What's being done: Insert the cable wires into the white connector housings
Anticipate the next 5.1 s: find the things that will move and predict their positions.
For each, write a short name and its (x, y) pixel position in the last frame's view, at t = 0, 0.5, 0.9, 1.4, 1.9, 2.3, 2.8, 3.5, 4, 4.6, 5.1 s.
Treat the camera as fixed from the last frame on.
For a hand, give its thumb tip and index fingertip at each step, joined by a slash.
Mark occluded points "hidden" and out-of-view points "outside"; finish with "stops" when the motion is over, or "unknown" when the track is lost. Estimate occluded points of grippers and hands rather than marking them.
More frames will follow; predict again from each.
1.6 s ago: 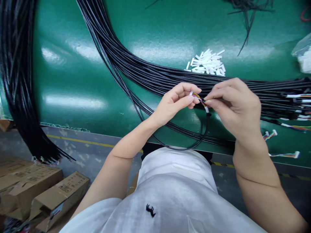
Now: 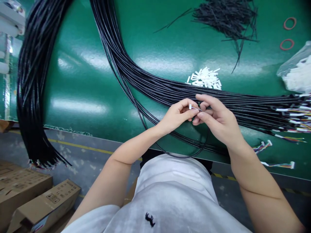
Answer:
black cable with colored wires: (205, 144) (205, 142) (203, 145) (202, 147) (207, 147) (204, 147) (206, 147) (209, 149) (210, 150) (207, 150) (206, 149)
white connector housing: (190, 107) (192, 109) (192, 114) (194, 103) (198, 106) (197, 107) (197, 110) (196, 110) (195, 112) (194, 114) (195, 115)
left hand: (205, 113)/(195, 111) (206, 116)/(193, 109) (206, 121)/(192, 107) (200, 115)/(191, 107) (198, 105)/(201, 101) (202, 112)/(202, 105) (202, 109)/(204, 109) (200, 112)/(202, 109) (203, 120)/(199, 112) (200, 125)/(197, 115) (202, 125)/(197, 115)
right hand: (196, 115)/(194, 100) (202, 109)/(195, 110) (199, 112)/(195, 113) (199, 113)/(195, 110) (203, 112)/(201, 113) (202, 113)/(199, 115) (207, 112)/(201, 116) (206, 112)/(199, 115) (204, 113)/(197, 116) (201, 115)/(196, 118) (199, 115)/(195, 118)

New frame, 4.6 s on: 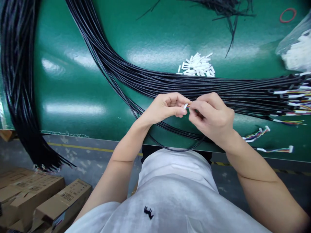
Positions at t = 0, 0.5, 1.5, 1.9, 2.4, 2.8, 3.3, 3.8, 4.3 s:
black cable with colored wires: (199, 142) (198, 142) (244, 173) (210, 161) stops
white connector housing: (186, 106) (187, 107) outside hidden hidden hidden hidden hidden hidden
black cable with colored wires: hidden hidden hidden hidden (256, 139) (256, 139) (243, 137) hidden hidden
left hand: (192, 117)/(189, 107) (194, 117)/(190, 107) (181, 142)/(190, 124) (166, 133)/(169, 126) (181, 104)/(184, 99) (170, 107)/(172, 106) (191, 114)/(192, 112) (192, 108)/(197, 104) (171, 137)/(172, 139)
right hand: (193, 106)/(189, 110) (192, 107)/(188, 110) outside/(308, 131) (261, 146)/(276, 135) (239, 141)/(235, 140) (216, 137)/(210, 136) (240, 116)/(230, 112) outside outside/(280, 159)

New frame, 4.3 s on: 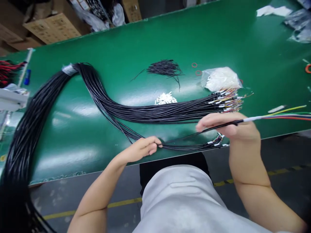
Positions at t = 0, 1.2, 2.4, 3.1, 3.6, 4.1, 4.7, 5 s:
black cable with colored wires: (185, 137) (154, 120) (152, 115) (151, 118) (153, 117) (155, 119) (159, 128) (153, 120)
left hand: (158, 144)/(161, 148) (162, 110)/(162, 117) (165, 110)/(164, 111) (161, 109)/(162, 114) (161, 110)/(162, 110) (165, 114)/(164, 116) (169, 117)/(169, 116) (159, 112)/(160, 111)
right hand: (220, 131)/(198, 125) (159, 117)/(162, 118) (160, 116)/(166, 117) (161, 114)/(168, 115) (162, 116)/(168, 114) (161, 116)/(167, 113) (163, 125)/(163, 121) (160, 114)/(166, 115)

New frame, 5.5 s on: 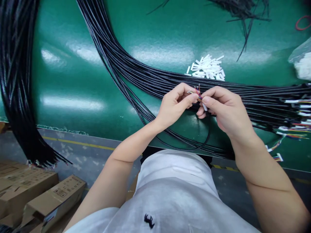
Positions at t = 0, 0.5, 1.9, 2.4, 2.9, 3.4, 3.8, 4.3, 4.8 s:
black cable with colored wires: (209, 135) (210, 135) (217, 134) (221, 133) (216, 144) (207, 141) (211, 141) stops
white connector housing: hidden hidden hidden (188, 67) (202, 101) (198, 102) (199, 103) stops
left hand: (202, 93)/(197, 95) (203, 93)/(197, 95) (191, 86)/(190, 87) (184, 69)/(182, 67) (208, 103)/(203, 99) (209, 107)/(198, 101) (210, 107)/(198, 102) (210, 109)/(199, 102) (210, 110)/(199, 105)
right hand: (198, 97)/(202, 102) (201, 93)/(207, 99) (203, 98)/(205, 104) (211, 92)/(212, 95) (213, 101)/(214, 107) (208, 103)/(206, 108) (208, 104)/(207, 109) stops

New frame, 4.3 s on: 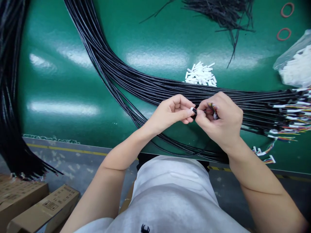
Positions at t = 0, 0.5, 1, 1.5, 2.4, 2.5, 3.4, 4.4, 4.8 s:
black cable with colored wires: (205, 148) (205, 148) (205, 148) (209, 138) (210, 136) (210, 136) (213, 138) (209, 146) (209, 146)
white connector housing: (192, 109) (193, 111) (193, 112) (187, 104) (187, 102) (187, 102) (190, 105) (192, 107) (193, 108)
left hand: (202, 116)/(192, 108) (202, 117)/(192, 111) (204, 119)/(193, 112) (193, 105)/(192, 103) (190, 103)/(190, 100) (190, 103)/(190, 100) (197, 106)/(194, 102) (203, 112)/(192, 105) (204, 113)/(192, 106)
right hand: (202, 110)/(200, 115) (201, 111)/(200, 117) (199, 112)/(199, 116) (204, 98)/(204, 101) (208, 96)/(214, 99) (206, 98)/(214, 101) (199, 109)/(203, 111) (199, 107)/(200, 112) (199, 107)/(200, 113)

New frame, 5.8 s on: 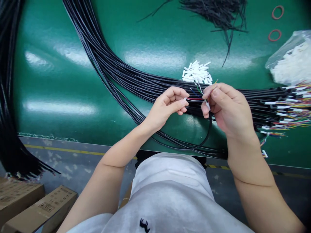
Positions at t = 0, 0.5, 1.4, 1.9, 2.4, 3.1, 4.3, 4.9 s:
left hand: (194, 100)/(185, 96) (195, 101)/(186, 101) (200, 103)/(187, 104) (201, 104)/(189, 107) (197, 102)/(187, 106) (196, 97)/(185, 104) (196, 96)/(189, 102) (195, 106)/(195, 100)
right hand: (208, 89)/(205, 97) (211, 87)/(211, 95) (201, 100)/(205, 107) (200, 102)/(209, 109) (187, 118)/(192, 108) (196, 107)/(206, 108) (202, 105)/(204, 109) (201, 105)/(200, 110)

